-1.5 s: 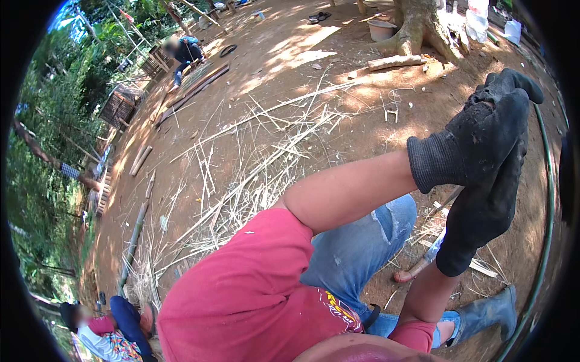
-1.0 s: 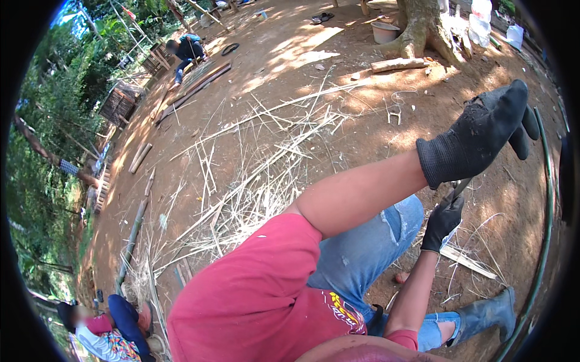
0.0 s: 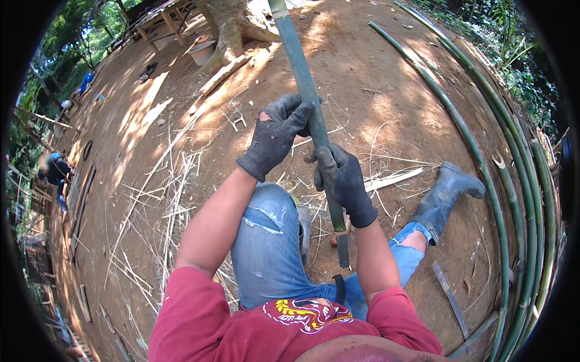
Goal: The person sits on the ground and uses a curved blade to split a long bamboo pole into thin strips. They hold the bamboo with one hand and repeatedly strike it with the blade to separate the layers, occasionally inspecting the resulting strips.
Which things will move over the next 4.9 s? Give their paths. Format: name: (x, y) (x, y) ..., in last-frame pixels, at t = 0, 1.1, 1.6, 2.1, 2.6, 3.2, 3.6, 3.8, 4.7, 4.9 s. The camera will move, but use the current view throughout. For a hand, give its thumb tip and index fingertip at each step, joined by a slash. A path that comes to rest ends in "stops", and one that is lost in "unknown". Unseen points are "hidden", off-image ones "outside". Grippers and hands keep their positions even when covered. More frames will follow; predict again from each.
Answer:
flat split bamboo strip: (305, 89) (320, 79) (305, 123) (336, 128) (374, 107) (364, 120) (342, 103) (344, 105) (341, 97) (339, 101)
left hand: (309, 102)/(313, 101) (337, 91)/(334, 82) (271, 19)/(291, 16) (336, 84)/(348, 86) (377, 127)/(383, 112) (366, 99)/(376, 93) (343, 86)/(352, 86) (340, 91)/(351, 95) (338, 118)/(351, 105) (336, 124)/(350, 100)
right hand: (319, 150)/(311, 162) (331, 167)/(344, 143) (331, 235)/(314, 236) (354, 186)/(319, 188) (382, 149)/(352, 150) (385, 176)/(325, 185) (359, 185)/(377, 158) (348, 163)/(367, 127) (345, 155)/(350, 138) (389, 135)/(383, 118)

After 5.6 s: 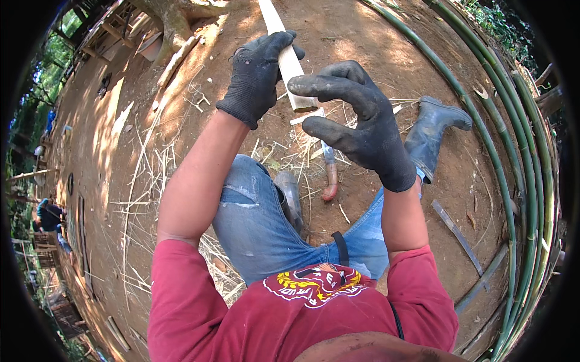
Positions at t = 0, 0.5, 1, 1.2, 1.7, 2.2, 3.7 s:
flat split bamboo strip: (285, 52) (287, 58) (279, 55) (277, 56) (277, 59) (271, 56) (284, 39)
left hand: (290, 38)/(296, 43) (297, 40)/(302, 52) (278, 23)/(276, 20) (269, 11)/(276, 6) (267, 8)/(275, 5) (256, 11)/(262, 2) (301, 58)/(297, 33)
right hand: (305, 123)/(301, 89) (299, 117)/(291, 101) (297, 105)/(301, 74) (276, 143)/(293, 73) (309, 131)/(316, 110) (284, 149)/(297, 121) (277, 63)/(294, 25)

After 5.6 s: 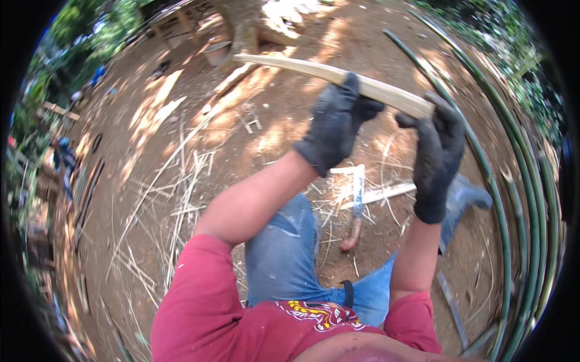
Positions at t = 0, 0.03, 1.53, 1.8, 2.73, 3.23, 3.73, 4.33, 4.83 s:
flat split bamboo strip: (335, 76) (339, 73) (366, 101) (365, 81) (310, 106) (305, 104) (297, 113) (296, 121) (330, 116)
left hand: (349, 75)/(363, 86) (358, 76)/(371, 87) (377, 103)/(382, 86) (384, 123)/(390, 88) (257, 44)/(281, 45) (254, 46)/(270, 51) (266, 37)/(297, 33) (289, 41)/(316, 34) (301, 54)/(327, 57)
right hand: (422, 119)/(429, 98) (432, 120)/(437, 100) (370, 165)/(361, 169) (374, 147)/(361, 151) (386, 173)/(349, 184) (359, 188)/(376, 167) (320, 234)/(340, 227) (304, 262)/(308, 249) (340, 222)/(385, 196)

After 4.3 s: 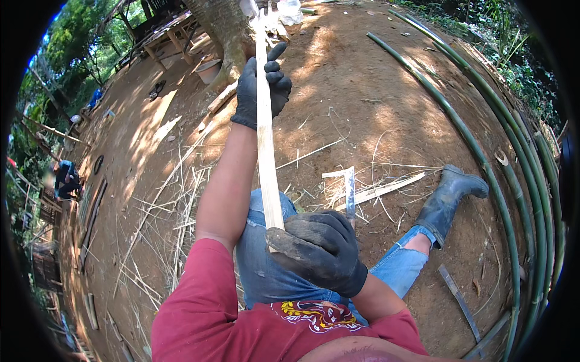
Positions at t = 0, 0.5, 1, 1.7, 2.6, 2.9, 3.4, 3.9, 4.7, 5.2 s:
flat split bamboo strip: (265, 127) (294, 118) (324, 106) (312, 125) (282, 148) (280, 141) (278, 134) (297, 183) (279, 188) (282, 184)
machete with wooden handle: (350, 199) (350, 199) (350, 199) (350, 199) (354, 201) (351, 203) (372, 184) (308, 175) (323, 180) (347, 183)
left hand: (259, 56)/(283, 47) (271, 67)/(295, 66) (273, 65)/(300, 64) (289, 68)/(310, 53) (229, 33)/(253, 32) (216, 59)/(237, 56) (167, 98)/(203, 87) (192, 171)/(209, 196) (172, 183)/(183, 209) (171, 180)/(179, 206)
right hand: (282, 254)/(278, 237) (303, 210)/(328, 177) (337, 200)/(369, 167) (309, 234)/(329, 225) (333, 229)/(348, 216) (348, 225)/(357, 220) (356, 200)/(360, 196) (306, 216)/(311, 191) (331, 205)/(331, 190) (350, 201)/(354, 192)

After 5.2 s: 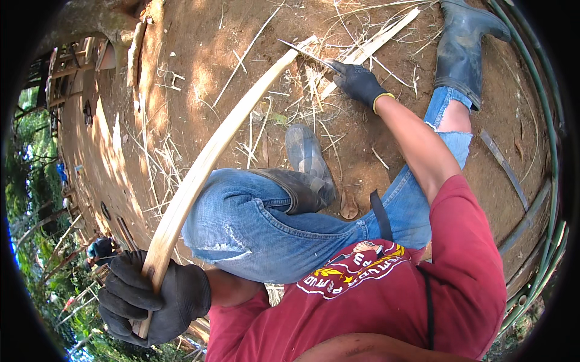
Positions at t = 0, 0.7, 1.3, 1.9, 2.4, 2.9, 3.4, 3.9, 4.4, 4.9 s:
flat split bamboo strip: (213, 152) (213, 144) (210, 141) (212, 144) (208, 148) (208, 150) (211, 140) (203, 154) (203, 159) (210, 175)
machete with wooden handle: (315, 59) (290, 73) (278, 81) (268, 92) (219, 134) (254, 99) (316, 71) (262, 75) (265, 55) (265, 68)
left hand: (113, 329)/(140, 331) (106, 307)/(127, 314) (102, 304)/(125, 307) (110, 303)/(125, 311) (107, 297)/(123, 306) (106, 301)/(128, 309) (105, 302)/(126, 309) (107, 306)/(127, 307) (108, 310)/(129, 313) (133, 348)/(152, 341)
right hand: (335, 77)/(332, 62) (313, 87)/(306, 73) (305, 96)/(299, 81) (298, 111)/(295, 90) (259, 153)/(246, 130) (290, 123)/(285, 103) (333, 85)/(336, 77) (260, 120)/(275, 83) (286, 65)/(297, 62) (263, 112)/(262, 91)

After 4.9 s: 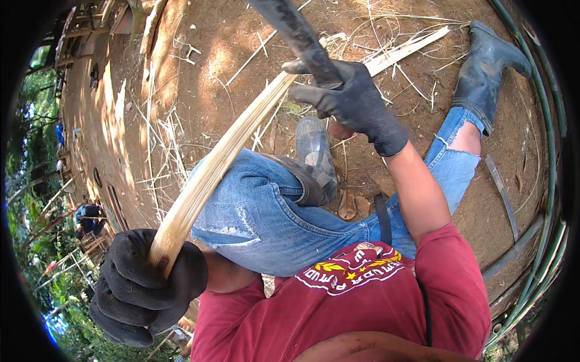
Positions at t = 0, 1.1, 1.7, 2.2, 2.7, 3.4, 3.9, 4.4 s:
flat split bamboo strip: (228, 149) (192, 178) (200, 175) (190, 153) (146, 247) hidden hidden (181, 213)
machete with wooden handle: (308, 50) (301, 62) (263, 93) (375, 80) (383, 75) stops
left hand: (118, 335)/(138, 329) (98, 308)/(132, 319) (86, 323)/(123, 325) (126, 358)/(110, 319) (124, 256)/(122, 237) outside/(334, 358) outside/(416, 348) (115, 218)/(141, 189)
right hand: (293, 94)/(292, 74) (330, 105)/(328, 92) (312, 129)/(308, 103) (379, 99)/(382, 98) (223, 129)/(214, 91) (303, 118)/(302, 113) (288, 72)/(316, 27) (366, 83)/(381, 69)

